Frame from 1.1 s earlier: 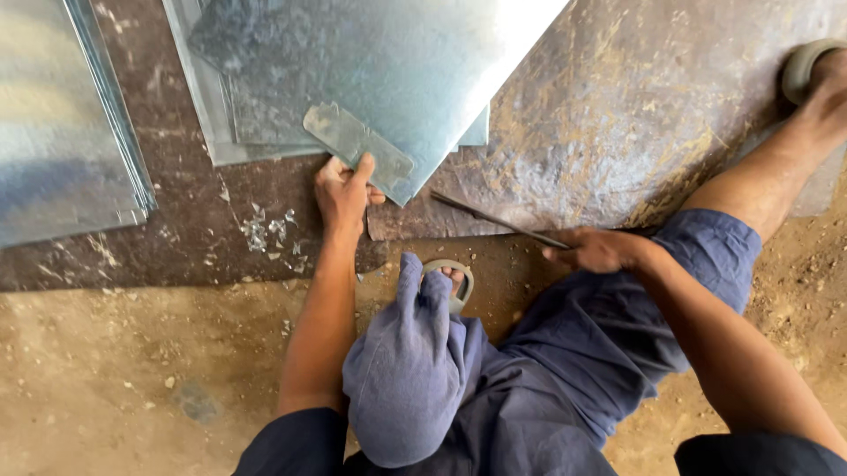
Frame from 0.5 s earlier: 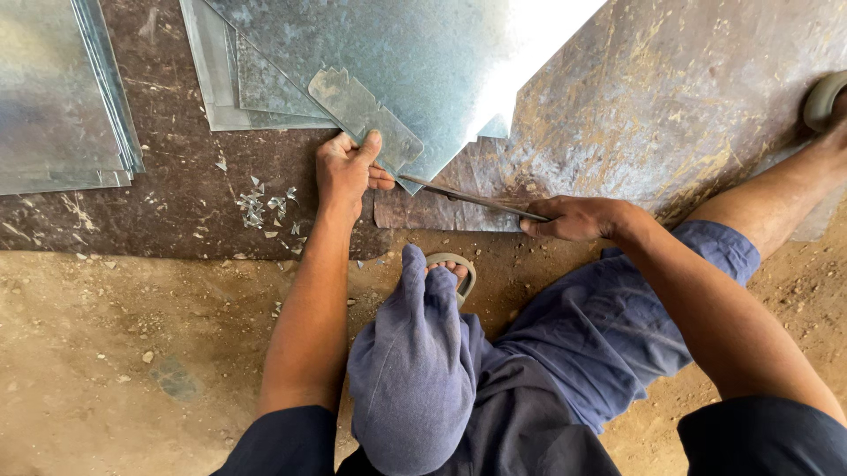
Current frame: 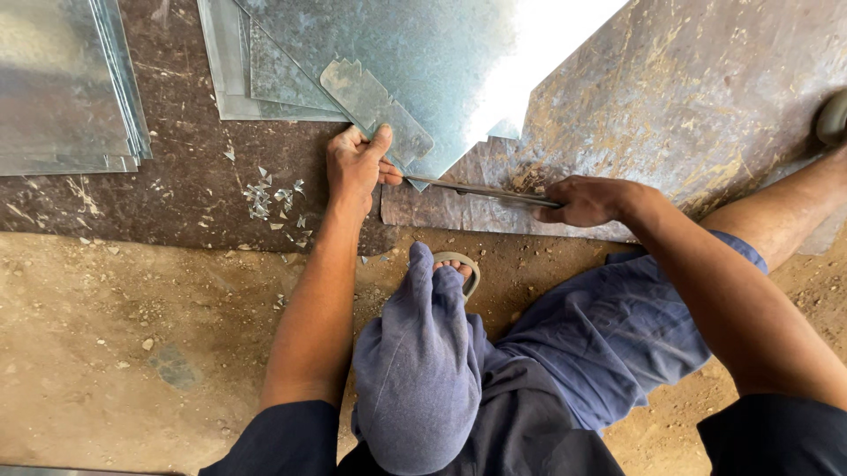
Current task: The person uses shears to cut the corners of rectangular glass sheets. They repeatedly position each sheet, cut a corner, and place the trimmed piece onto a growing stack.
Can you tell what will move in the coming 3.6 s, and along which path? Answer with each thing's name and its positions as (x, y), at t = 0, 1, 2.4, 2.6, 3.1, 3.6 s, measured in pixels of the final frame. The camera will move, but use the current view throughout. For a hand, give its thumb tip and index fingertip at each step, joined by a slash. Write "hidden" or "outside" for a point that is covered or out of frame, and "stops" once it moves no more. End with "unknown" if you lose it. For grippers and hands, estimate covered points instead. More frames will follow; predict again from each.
long metal shears: (487, 193) (649, 190) (638, 182) (638, 182) (638, 182) hidden
small notched metal template: (376, 111) (391, 124) (440, 142) (452, 152) (418, 192) (423, 190)
large shiny rectangular sheet: (426, 46) outside (506, 8) (511, 10) outside outside
left hand: (386, 127)/(387, 139) (400, 131)/(395, 144) (454, 165)/(459, 174) (461, 159)/(457, 173) (446, 201)/(437, 175) (454, 111)/(433, 47)
right hand: (529, 213)/(550, 215) (580, 207)/(584, 212) (484, 164)/(481, 154) (521, 181)/(515, 180) (542, 173)/(542, 178) (579, 176)/(596, 100)

